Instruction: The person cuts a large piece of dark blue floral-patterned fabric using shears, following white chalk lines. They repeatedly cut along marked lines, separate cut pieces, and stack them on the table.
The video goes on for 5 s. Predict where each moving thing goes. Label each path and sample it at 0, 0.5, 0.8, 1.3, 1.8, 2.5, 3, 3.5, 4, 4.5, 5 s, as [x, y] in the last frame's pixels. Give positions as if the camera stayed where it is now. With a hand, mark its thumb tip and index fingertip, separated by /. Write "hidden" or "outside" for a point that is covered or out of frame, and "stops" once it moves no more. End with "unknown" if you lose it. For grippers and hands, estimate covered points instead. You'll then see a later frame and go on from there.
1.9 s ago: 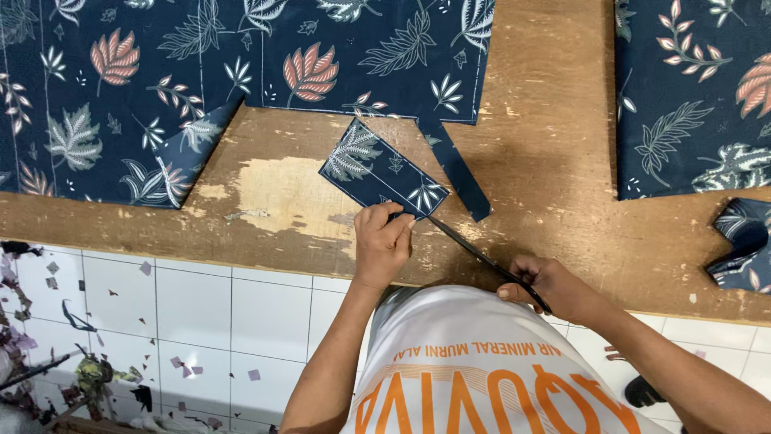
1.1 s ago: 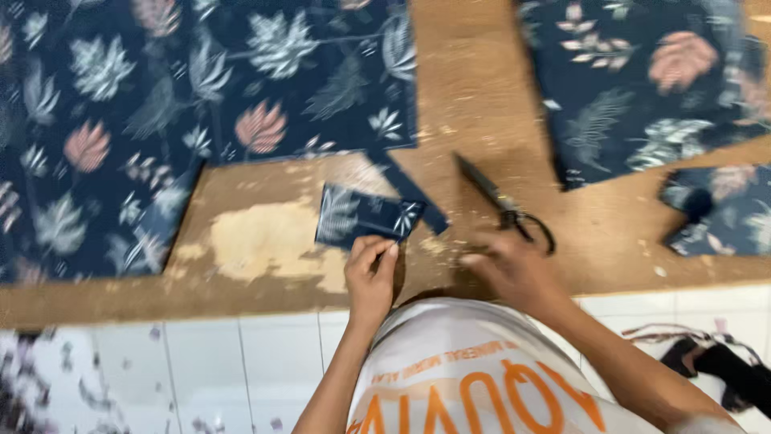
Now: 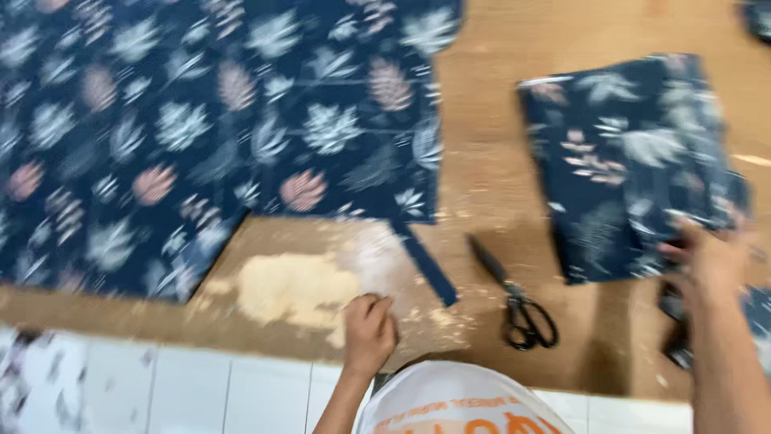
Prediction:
black-handled shears: [512, 293] [512, 293] [514, 318] [533, 319] [499, 326] [377, 360] [410, 290] [399, 279] [394, 278] [396, 272] [396, 262]
small floral fabric piece: [672, 178] [581, 161] [508, 148] stops
plain dark blue fabric strip: [425, 263] [425, 263] [425, 263] [425, 263] [425, 263] [354, 284] [357, 273] stops
left hand: [388, 317]/[391, 303] [387, 335]/[389, 321] [373, 327]/[376, 317] [295, 251]/[293, 227] [300, 239]/[300, 215] [361, 235]/[369, 218] [377, 222]/[382, 213] [383, 220]/[386, 205] [383, 220]/[390, 210] stops

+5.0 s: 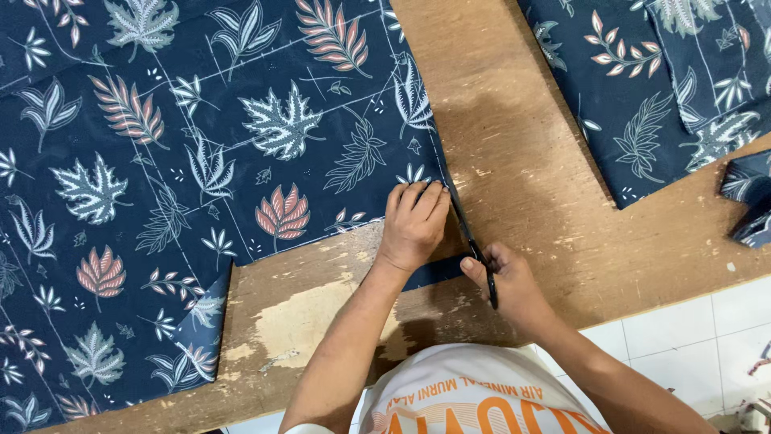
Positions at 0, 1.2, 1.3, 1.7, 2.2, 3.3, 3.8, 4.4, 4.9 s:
black-handled shears: [473, 246] [490, 264] [487, 261] [489, 258] [464, 238] [462, 223] [459, 208] [461, 202] [459, 191]
right hand: [465, 262]/[477, 273] [477, 286]/[490, 289] [479, 286]/[490, 290] [489, 278]/[492, 288] [461, 262]/[473, 273] [456, 245]/[468, 257] [453, 233]/[470, 245] [457, 224]/[467, 236] [458, 214]/[465, 225]

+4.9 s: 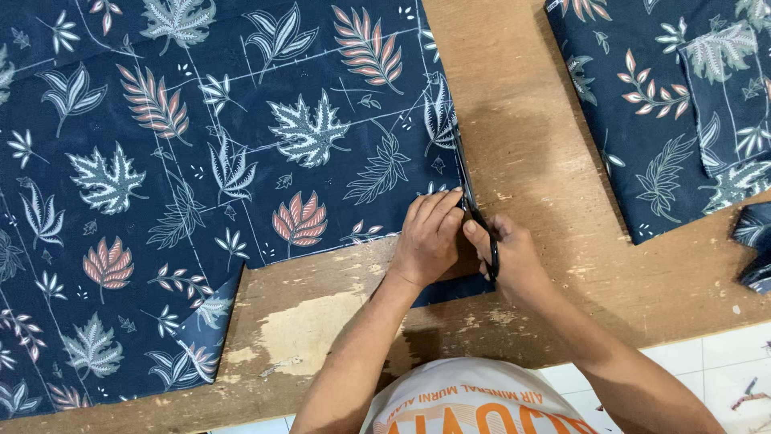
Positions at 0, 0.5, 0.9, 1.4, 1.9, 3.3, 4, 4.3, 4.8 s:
black-handled shears: [470, 203] [468, 186] [465, 170] [472, 162] [475, 158] [512, 264] [380, 277] [401, 278] [441, 252]
left hand: [456, 223]/[459, 211] [456, 220]/[461, 205] [458, 220]/[464, 202] [463, 225]/[468, 213] [469, 226]/[473, 219] [382, 234]/[364, 209] [313, 172]/[295, 133] [322, 144]/[311, 99] [278, 189]/[289, 166]
right hand: [469, 226]/[474, 237] [472, 212]/[477, 226] [466, 192]/[473, 205] [470, 181]/[480, 199] [473, 174]/[483, 194] [500, 303]/[510, 298] [379, 305]/[388, 313] [394, 313]/[405, 317] [421, 275]/[435, 280]

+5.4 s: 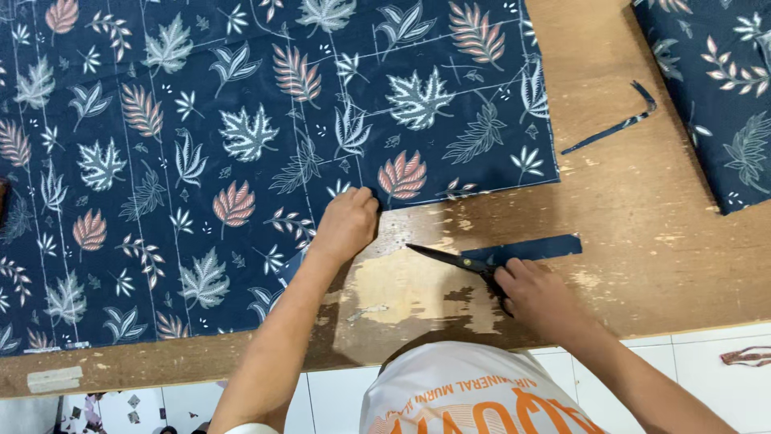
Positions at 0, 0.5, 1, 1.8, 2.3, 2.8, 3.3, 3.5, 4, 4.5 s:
black-handled shears: [467, 264] [467, 266] [468, 273] [424, 279] [408, 277] [405, 275] [400, 273] stops
left hand: [373, 211]/[372, 213] [370, 217]/[369, 215] [376, 211]/[374, 210] [387, 217]/[390, 201] [382, 221]/[389, 204] [381, 230]/[387, 213] [379, 229]/[384, 215] [377, 229]/[381, 217] [371, 231]/[378, 219] [369, 235]/[374, 221]
right hand: [509, 301]/[504, 282] [508, 303]/[502, 282] [498, 313]/[500, 298] [432, 306]/[431, 319] [407, 296]/[408, 309] [399, 298]/[406, 313] [393, 293]/[402, 308] stops

